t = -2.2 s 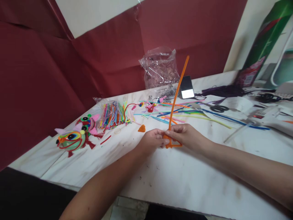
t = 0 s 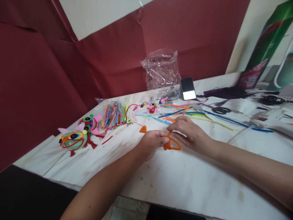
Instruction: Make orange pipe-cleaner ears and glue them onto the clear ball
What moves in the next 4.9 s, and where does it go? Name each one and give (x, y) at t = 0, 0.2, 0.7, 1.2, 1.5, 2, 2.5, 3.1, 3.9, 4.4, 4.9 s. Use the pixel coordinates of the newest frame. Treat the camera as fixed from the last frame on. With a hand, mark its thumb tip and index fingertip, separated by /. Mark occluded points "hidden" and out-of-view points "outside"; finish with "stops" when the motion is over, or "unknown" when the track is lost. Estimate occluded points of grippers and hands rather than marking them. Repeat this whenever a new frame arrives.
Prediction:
long orange pipe cleaner with triangular loop: (171, 142) (169, 139) (167, 133) (167, 131) (166, 133) (163, 131) (164, 132) (164, 128) (161, 129) (167, 140) (172, 137)
left hand: (171, 139)/(167, 141) (168, 135)/(165, 138) (161, 130)/(159, 134) (162, 130)/(163, 129) (163, 133)/(162, 136) (159, 129)/(159, 133) (160, 129)/(160, 132) (167, 135)/(167, 133) (160, 132)/(159, 137) (163, 143)/(160, 147) (169, 143)/(168, 144)
right hand: (172, 134)/(167, 135) (172, 135)/(169, 138) (165, 137)/(168, 140) (169, 134)/(174, 141) (168, 136)/(172, 142) (167, 136)/(165, 139) (169, 137)/(172, 147) (168, 133)/(174, 144) (173, 136)/(172, 141) (174, 136)/(174, 140) (175, 134)/(175, 139)

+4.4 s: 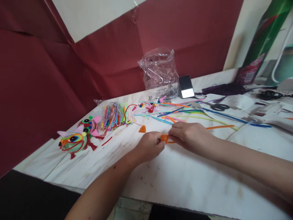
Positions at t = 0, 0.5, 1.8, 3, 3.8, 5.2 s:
long orange pipe cleaner with triangular loop: (166, 139) (170, 136) (168, 130) (162, 130) stops
left hand: (162, 143)/(159, 146) (168, 142)/(167, 143) (168, 136)/(165, 132) (160, 129)/(161, 132) stops
right hand: (172, 135)/(173, 139) (174, 133)/(174, 138) (168, 134)/(171, 138) (165, 129)/(169, 137) (171, 120)/(171, 129) (168, 130)/(170, 136)

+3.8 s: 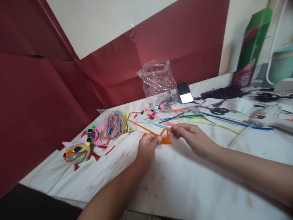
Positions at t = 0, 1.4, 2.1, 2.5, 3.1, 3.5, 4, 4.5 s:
long orange pipe cleaner with triangular loop: (164, 138) (165, 138) (173, 149) (175, 153) (165, 139) (165, 137) (166, 140) (164, 139)
left hand: (161, 137)/(160, 140) (162, 137)/(162, 140) (171, 147)/(168, 149) (174, 151)/(168, 154) (161, 138)/(159, 138) (160, 137)/(159, 137) (164, 140)/(164, 142) (165, 140)/(164, 143)
right hand: (172, 128)/(172, 136) (169, 137)/(172, 143) (174, 132)/(164, 127) (173, 145)/(166, 146) (170, 142)/(170, 145) (169, 139)/(173, 145) (170, 142)/(175, 147) (170, 142)/(171, 146)

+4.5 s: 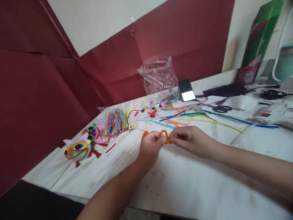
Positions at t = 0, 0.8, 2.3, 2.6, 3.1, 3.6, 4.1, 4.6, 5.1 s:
long orange pipe cleaner with triangular loop: (165, 137) (164, 139) (166, 135) (167, 135) (167, 134) (164, 135) (161, 135) (174, 152) (166, 138)
left hand: (166, 138)/(165, 141) (164, 140)/(164, 144) (169, 139)/(167, 139) (166, 136)/(168, 136) (166, 136)/(166, 135) (161, 133)/(160, 138) (159, 131)/(158, 135) (174, 147)/(170, 149) (162, 135)/(161, 138)
right hand: (172, 140)/(172, 144) (169, 142)/(174, 150) (169, 135)/(171, 140) (170, 135)/(173, 140) (170, 133)/(174, 139) (166, 138)/(167, 140) (170, 131)/(168, 133) (174, 139)/(170, 142) (172, 138)/(175, 143)

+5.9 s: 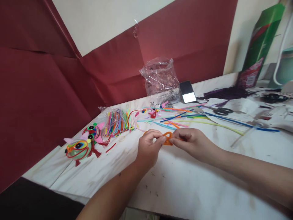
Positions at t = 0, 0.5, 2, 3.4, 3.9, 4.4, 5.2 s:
right hand: (170, 140)/(174, 146) (169, 141)/(172, 146) (171, 136)/(176, 142) (170, 143)/(172, 146) (168, 138)/(168, 141) stops

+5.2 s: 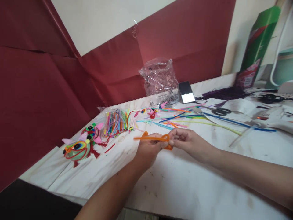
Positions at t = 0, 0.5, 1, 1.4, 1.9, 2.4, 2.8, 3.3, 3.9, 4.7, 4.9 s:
long orange pipe cleaner with triangular loop: (167, 141) (164, 140) (166, 140) (167, 139) (168, 139) (173, 153) (171, 149) (165, 140) (166, 143) (162, 139) (162, 140)
left hand: (169, 143)/(168, 143) (164, 137)/(166, 141) (163, 136)/(169, 142) (159, 133)/(168, 136) (165, 138)/(168, 138) (174, 149)/(172, 150) (171, 145)/(168, 146) (162, 138)/(161, 138) (164, 138)/(163, 141) (161, 134)/(161, 139) (162, 133)/(162, 139)
right hand: (167, 142)/(170, 142) (167, 139)/(168, 144) (166, 140)/(169, 144) (169, 136)/(172, 141) (170, 137)/(172, 142) (175, 138)/(164, 135) (175, 141)/(170, 145) (170, 142)/(169, 146) (168, 141)/(169, 145) (166, 144)/(171, 153) (166, 143)/(169, 153)

